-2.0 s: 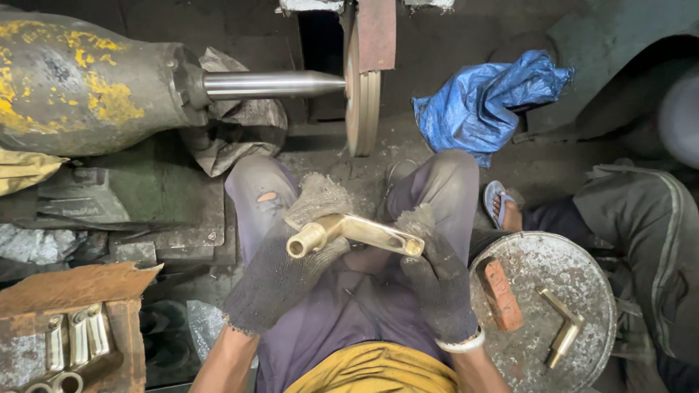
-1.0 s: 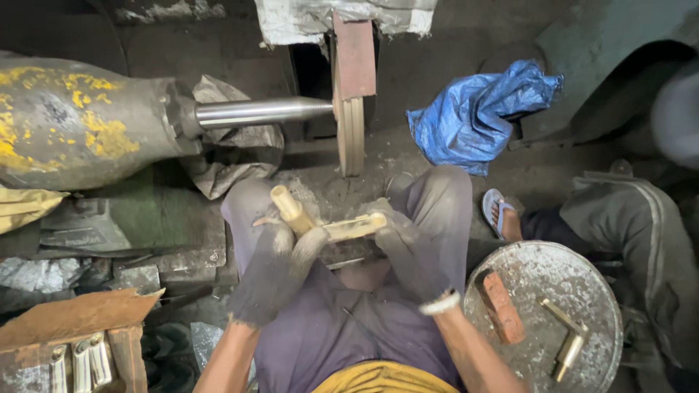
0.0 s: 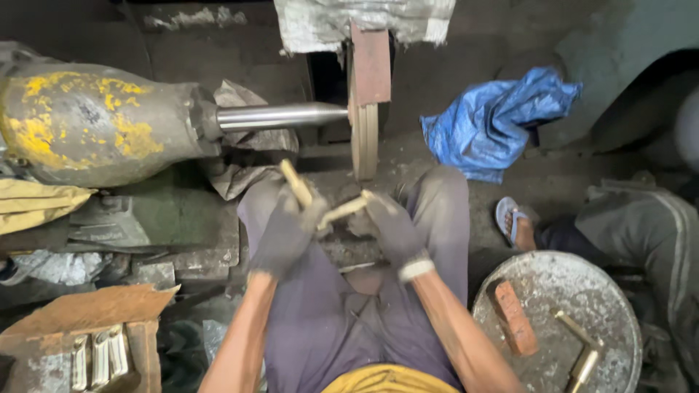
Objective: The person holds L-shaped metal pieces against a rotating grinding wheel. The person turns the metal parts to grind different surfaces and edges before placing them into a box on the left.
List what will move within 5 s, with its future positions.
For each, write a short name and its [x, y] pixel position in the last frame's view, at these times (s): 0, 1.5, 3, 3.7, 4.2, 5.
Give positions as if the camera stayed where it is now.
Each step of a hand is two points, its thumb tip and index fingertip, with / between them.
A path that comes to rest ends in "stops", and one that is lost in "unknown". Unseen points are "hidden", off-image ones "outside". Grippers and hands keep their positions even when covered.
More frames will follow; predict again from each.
L-shaped brass piece: [329, 217] [408, 242] [355, 184] [367, 190] [376, 213] [376, 192]
orange polishing compound bar: [514, 318] hidden [362, 219] [449, 236] [474, 265] [509, 306]
left hand: [318, 200]/[305, 202] [367, 243]/[363, 224] [331, 188]/[332, 180] [329, 193]/[335, 191] [327, 219]/[340, 208] [334, 207]/[340, 195]
right hand: [370, 201]/[358, 201] [462, 267]/[491, 234] [357, 210]/[356, 195] [472, 226]/[462, 200] [476, 261]/[492, 231] [382, 199]/[372, 193]

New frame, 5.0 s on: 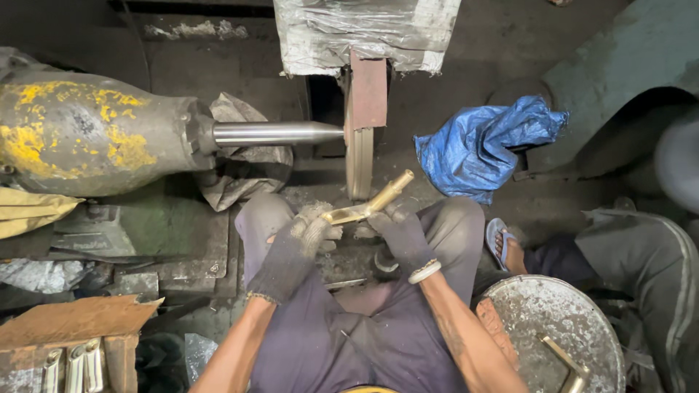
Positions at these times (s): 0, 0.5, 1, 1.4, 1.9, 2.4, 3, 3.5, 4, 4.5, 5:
L-shaped brass piece: [367, 210] [369, 204] [379, 202] [369, 203] [373, 204] [367, 201] [365, 199] [369, 200] [376, 205] [411, 282] [418, 277]
left hand: [324, 224]/[332, 211] [331, 214]/[340, 206] [342, 207]/[350, 206] [327, 210]/[331, 202] [332, 214]/[340, 196] [326, 212]/[327, 197] [325, 196]/[334, 200] [330, 198]/[331, 197] [333, 205]/[347, 220] [338, 269]/[362, 257] [355, 287]/[366, 259]
right hand: [373, 216]/[364, 210] [377, 209]/[373, 203] [386, 207]/[379, 203] [374, 206]/[370, 198] [379, 203]/[375, 204] [372, 201]/[367, 205] [370, 199]/[369, 198] [372, 200]/[370, 203] [384, 205]/[382, 210] [423, 306]/[445, 269] [435, 296]/[433, 277]

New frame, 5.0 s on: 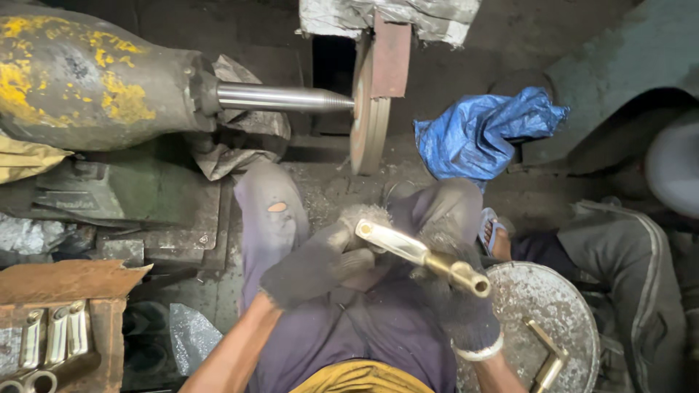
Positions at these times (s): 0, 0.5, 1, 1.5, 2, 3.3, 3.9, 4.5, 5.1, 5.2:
L-shaped brass piece: [423, 254] [393, 194] [390, 184] [385, 182] [390, 181] [394, 179] [385, 177] [395, 266] [441, 269] [438, 253]
left hand: [366, 258]/[377, 232] [360, 200]/[359, 187] [361, 193]/[359, 183] [357, 192]/[354, 180] [365, 193]/[361, 183] [370, 193]/[363, 183] [360, 189]/[357, 178] [347, 235]/[368, 214] [373, 249]/[391, 230] [370, 244]/[383, 224]
right hand: [434, 275]/[432, 257] [396, 200]/[402, 185] [390, 188]/[391, 177] [385, 184]/[384, 176] [386, 175]/[389, 177] [390, 173]/[393, 184] [381, 172]/[386, 182] [400, 284]/[406, 269] [437, 283]/[443, 265] [437, 261]/[436, 249]

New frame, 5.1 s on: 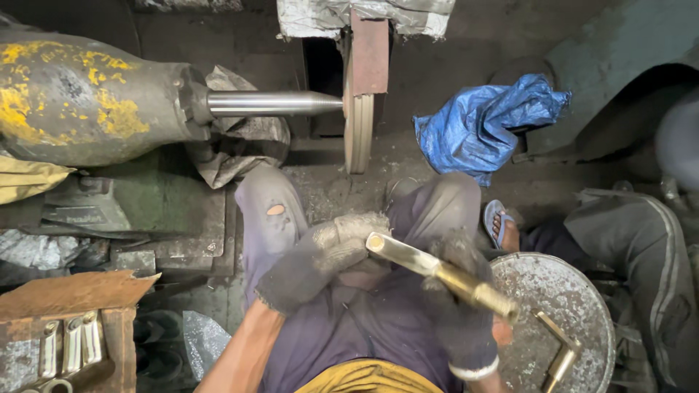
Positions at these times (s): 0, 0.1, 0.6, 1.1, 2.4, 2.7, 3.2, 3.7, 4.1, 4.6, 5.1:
L-shaped brass piece: [435, 267] [431, 251] [389, 185] [395, 185] [419, 287] [422, 290] [418, 258] [367, 191] [368, 179] [380, 181] [384, 181]
left hand: [361, 250]/[379, 230] [359, 246]/[372, 225] [341, 187]/[349, 181] [351, 184]/[358, 186] [355, 245]/[376, 232] [352, 257]/[372, 237] [343, 241]/[357, 221] [306, 195]/[321, 186] [314, 181]/[325, 182] [329, 176]/[343, 183] [337, 173]/[347, 187]
right hand: [434, 281]/[441, 263] [434, 260]/[433, 247] [395, 174]/[390, 180] [398, 175]/[392, 182] [419, 311]/[439, 283] [428, 305]/[445, 277] [438, 274]/[444, 246] [371, 211]/[371, 200] [382, 199]/[375, 195] [393, 190]/[389, 188] [398, 188]/[392, 177]

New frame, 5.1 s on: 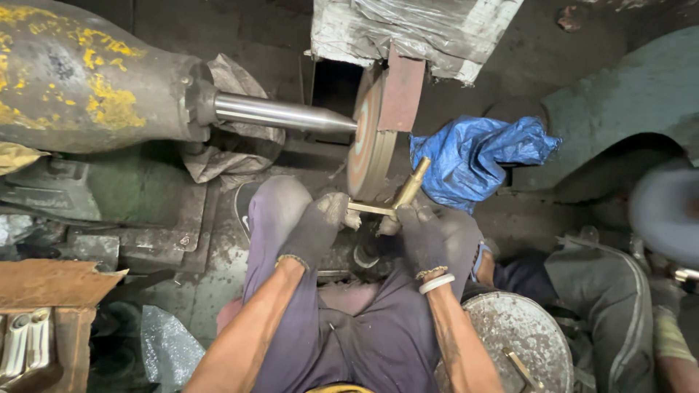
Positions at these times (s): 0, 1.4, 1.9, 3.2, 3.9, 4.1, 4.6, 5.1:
L-shaped brass piece: [392, 211] [386, 205] [403, 217] [385, 241] [377, 205] [375, 204] [378, 205] [378, 208]
left hand: [346, 197]/[353, 211] [337, 191]/[346, 208] [350, 198]/[360, 218] [330, 268]/[338, 252] [334, 197]/[337, 195] [331, 206]/[343, 183] [333, 194]/[339, 196] [342, 195]/[342, 209]
right hand: [405, 220]/[400, 207] [397, 201]/[393, 210] [414, 211]/[402, 221] [411, 251]/[407, 245] [389, 199]/[381, 187] [385, 202]/[378, 191] [389, 197]/[383, 185] [388, 207]/[381, 210]

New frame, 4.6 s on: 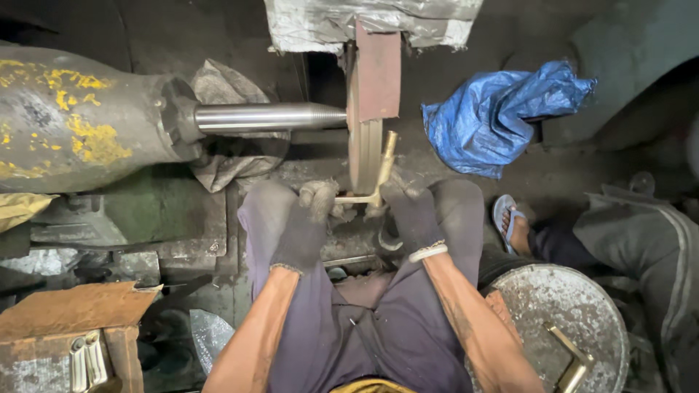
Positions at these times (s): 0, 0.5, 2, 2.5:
L-shaped brass piece: [375, 196] [378, 198] [413, 360] [418, 313]
left hand: [326, 192]/[334, 193] [337, 191]/[341, 204] [403, 292]/[419, 297] outside/[295, 360]
right hand: [385, 187]/[377, 175] [390, 195]/[383, 199] [387, 363]/[387, 317] [330, 329]/[329, 282]

